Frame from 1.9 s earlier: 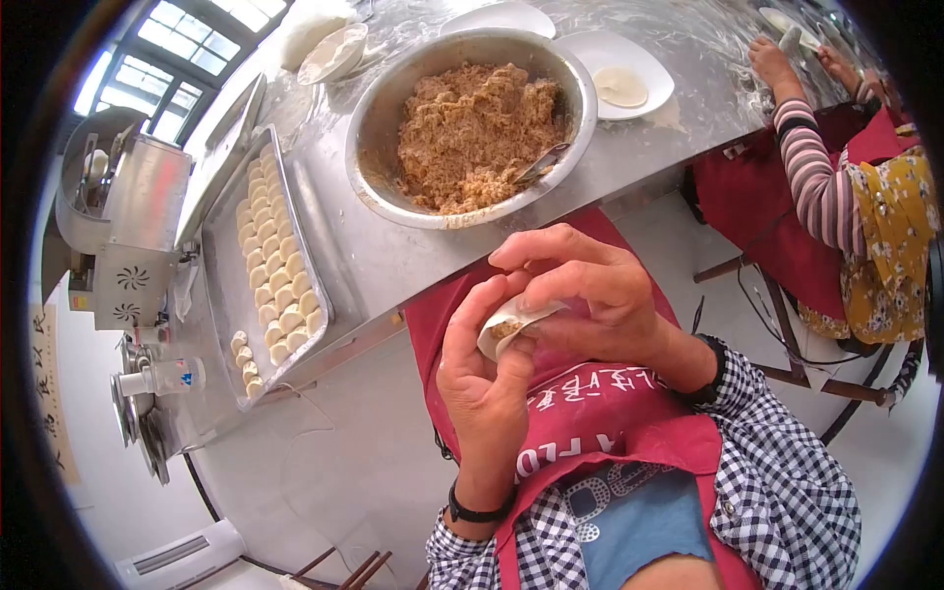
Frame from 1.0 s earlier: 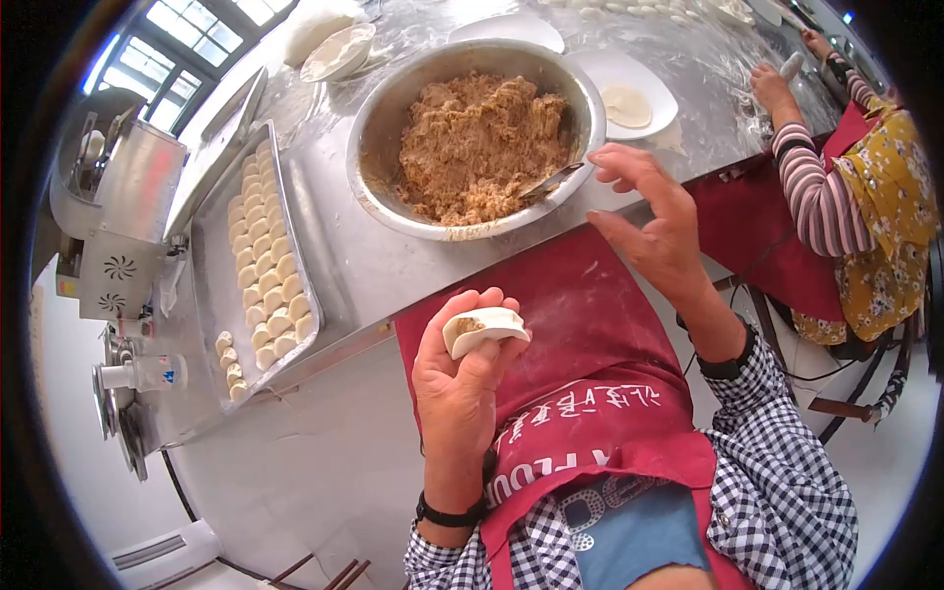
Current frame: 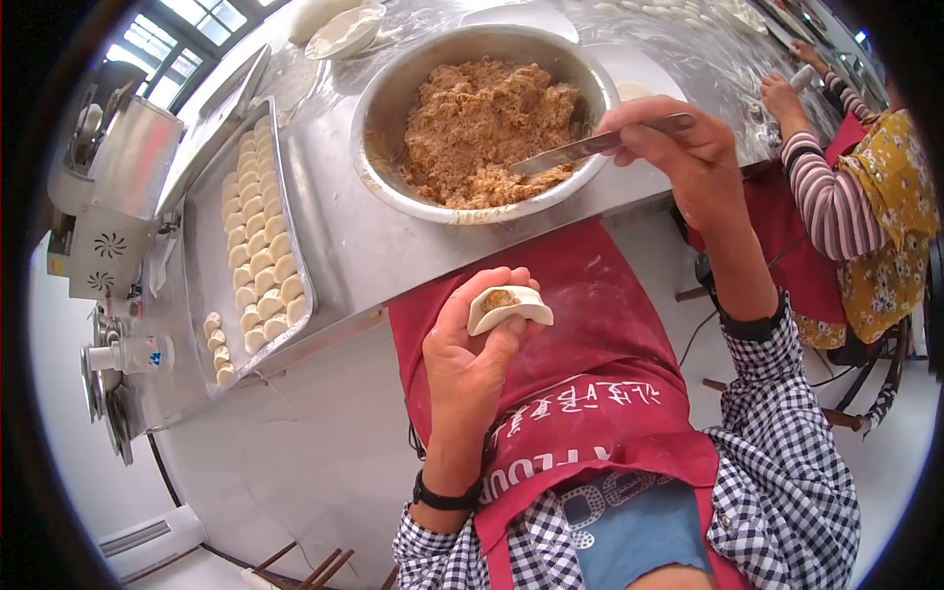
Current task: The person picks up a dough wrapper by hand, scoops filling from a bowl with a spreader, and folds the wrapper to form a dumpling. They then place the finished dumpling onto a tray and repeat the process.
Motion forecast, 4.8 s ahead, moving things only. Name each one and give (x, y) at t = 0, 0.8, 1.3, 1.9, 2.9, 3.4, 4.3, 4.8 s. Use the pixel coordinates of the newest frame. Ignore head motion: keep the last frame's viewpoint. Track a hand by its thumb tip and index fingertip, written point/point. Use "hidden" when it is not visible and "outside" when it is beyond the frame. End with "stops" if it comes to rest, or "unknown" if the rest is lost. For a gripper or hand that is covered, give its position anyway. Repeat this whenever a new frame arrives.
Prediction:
filled dumpling: (509, 307) (510, 308) (507, 304) (503, 299) (475, 228) (478, 236) (478, 244) (467, 239)
flat metal spreader: (602, 143) (612, 240) (612, 247) (594, 308) (589, 181) (610, 132) (588, 242) (562, 267)
right hand: (633, 129)/(614, 121) (675, 215)/(649, 200) (662, 224)/(641, 212) (640, 335)/(645, 310) (639, 234)/(643, 216) (643, 128)/(634, 114) (631, 267)/(639, 241) (601, 312)/(615, 304)

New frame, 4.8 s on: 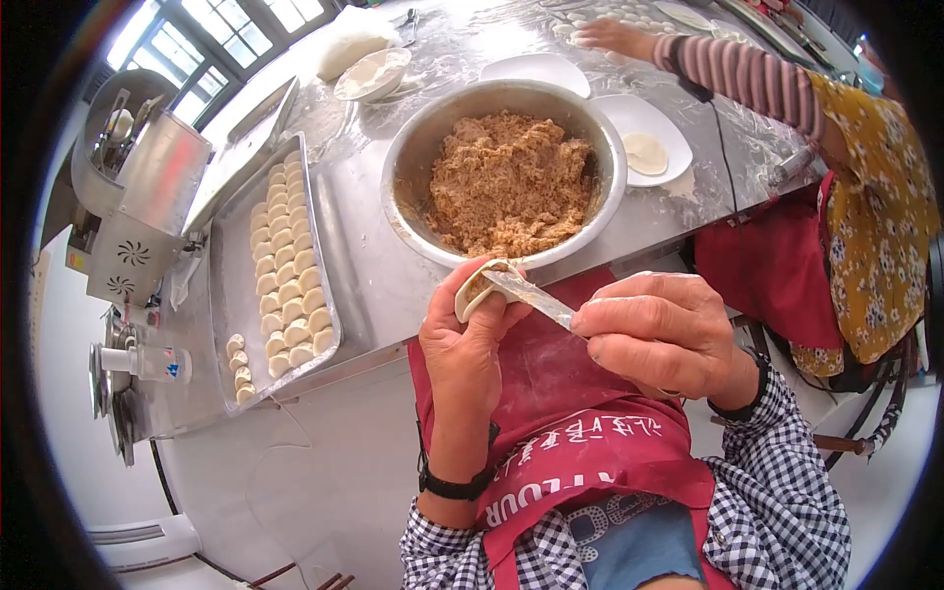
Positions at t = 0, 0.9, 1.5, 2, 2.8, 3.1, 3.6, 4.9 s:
filled dumpling: (488, 288) (498, 294) (527, 322) (543, 339) (549, 333) (548, 339) (549, 341) (544, 331)
flat metal spreader: (565, 316) (583, 232) stops
left hand: (496, 287)/(487, 258) (502, 297)/(492, 258) (531, 330)/(511, 284) (558, 346)/(531, 295) (539, 342)/(530, 292) (553, 341)/(534, 291) (556, 341)/(536, 290) (549, 334)/(537, 293)
right hand: (598, 351)/(606, 344) (592, 240)/(591, 221) (543, 320)/(558, 296) (550, 338)/(568, 320) (547, 331)/(550, 312) (551, 337)/(554, 323) (549, 343)/(550, 327) (560, 327)/(561, 314)

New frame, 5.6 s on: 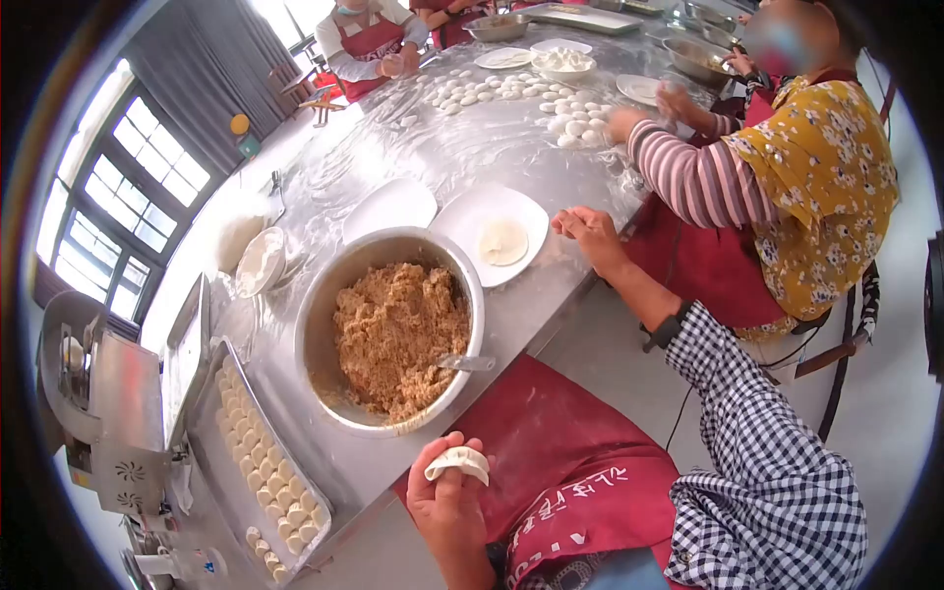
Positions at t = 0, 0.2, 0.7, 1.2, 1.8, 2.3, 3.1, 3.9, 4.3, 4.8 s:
filled dumpling: (457, 463) (460, 452) (465, 436) (468, 428) (452, 448) (457, 456) (468, 459) (478, 457) (489, 459) (488, 465)
left hand: (449, 464)/(437, 437) (451, 454)/(440, 428) (456, 437)/(450, 414) (463, 430)/(459, 401) (454, 453)/(438, 422) (458, 465)/(435, 434) (465, 467)/(449, 433) (482, 457)/(454, 423) (485, 462)/(452, 425) (463, 468)/(468, 428)
right hand: (558, 216)/(555, 218) (556, 201)/(555, 197) (559, 251)/(558, 240) (560, 237)/(566, 236) (466, 456)/(460, 435) (460, 459)/(456, 447) (462, 463)/(458, 450) (472, 458)/(468, 448) (479, 463)/(467, 453) (472, 461)/(474, 455)

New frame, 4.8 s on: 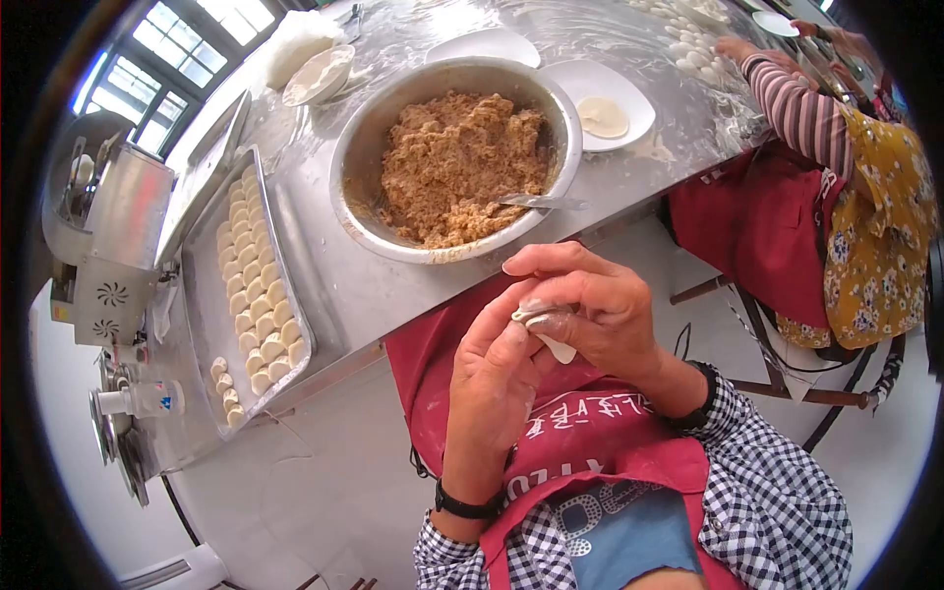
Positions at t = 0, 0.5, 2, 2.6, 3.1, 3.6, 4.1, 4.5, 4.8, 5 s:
filled dumpling: (546, 329) (548, 333) (539, 330) (527, 320) (531, 313) (518, 318) (524, 320) (519, 322) stops
left hand: (514, 323)/(531, 277) (486, 313)/(533, 286) (491, 310)/(531, 285) (498, 311)/(522, 277) (494, 314)/(518, 280) (487, 312)/(512, 278) (479, 313)/(508, 278) (476, 311)/(504, 277) (475, 310)/(503, 273) (468, 313)/(501, 275)
right hand: (530, 318)/(536, 309) (531, 324)/(529, 310) (527, 335)/(524, 319) (525, 321)/(522, 306) (525, 318)/(526, 303) (521, 325)/(523, 312) (514, 317)/(510, 290) (507, 323)/(499, 295) (510, 324)/(501, 294) (504, 336)/(497, 289)

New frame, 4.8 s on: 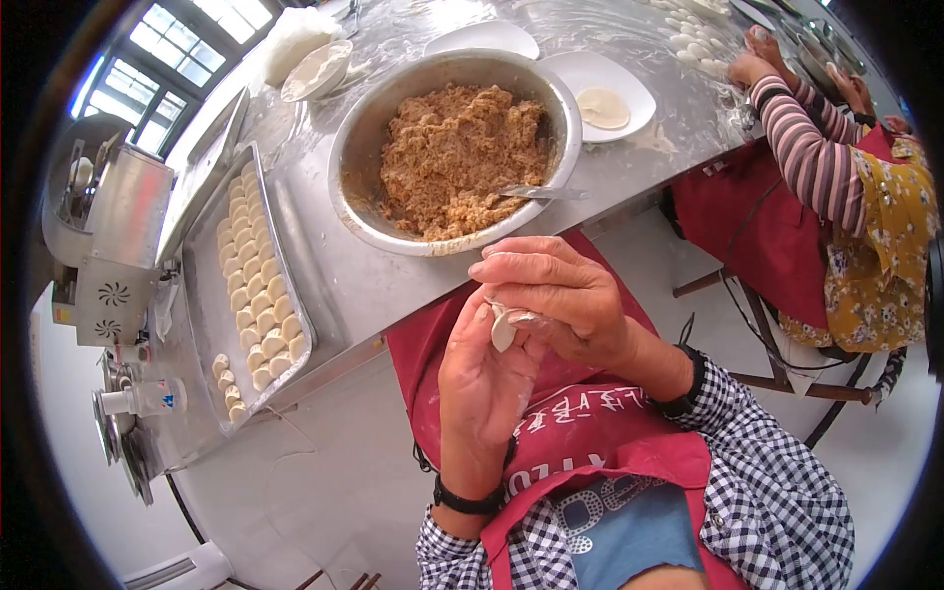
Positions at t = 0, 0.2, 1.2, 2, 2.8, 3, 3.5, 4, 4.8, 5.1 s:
left hand: (473, 306)/(502, 268) (466, 309)/(500, 270) (463, 310)/(497, 273) (455, 307)/(518, 279) (469, 305)/(525, 275) (478, 307)/(524, 274) (488, 306)/(533, 282) (488, 313)/(536, 294) (479, 314)/(534, 299) (472, 315)/(529, 299)
right hand: (510, 320)/(500, 289) (503, 332)/(496, 285) (501, 340)/(493, 303) (517, 344)/(513, 325) (523, 343)/(524, 332) (525, 344)/(531, 336) (536, 355)/(541, 345) (538, 358)/(542, 349) (535, 355)/(535, 345) (538, 353)/(534, 343)

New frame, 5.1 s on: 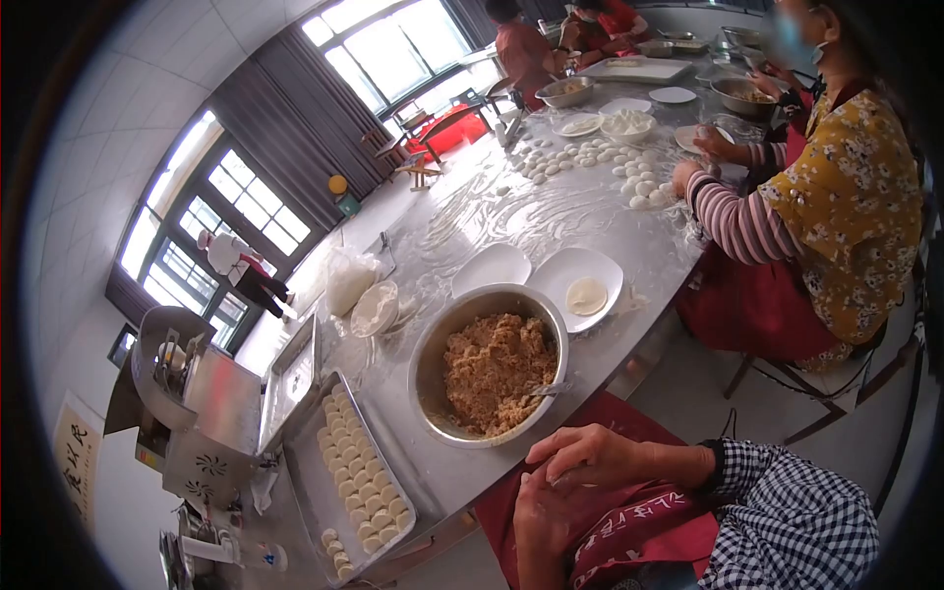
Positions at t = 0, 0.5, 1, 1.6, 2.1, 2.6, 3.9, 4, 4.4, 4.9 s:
filled dumpling: hidden hidden (538, 477) (537, 484) (537, 487) (533, 486) (492, 489) (466, 492) (318, 536) (280, 478)
left hand: (519, 474)/(556, 456) (509, 475)/(544, 450) (503, 478)/(532, 452) (506, 481)/(529, 456) (503, 481)/(525, 457) (503, 477)/(519, 459) (465, 486)/(479, 463) (442, 494)/(453, 473) (317, 536)/(310, 526) (279, 477)/(277, 471)
right hand: (560, 486)/(554, 480) (554, 479)/(546, 473) (549, 477)/(539, 470) (543, 484)/(535, 476) (540, 482)/(532, 476) (533, 483)/(526, 475) (492, 488)/(484, 472) (483, 495)/(472, 476) (503, 499)/(505, 493) (504, 495)/(516, 490)

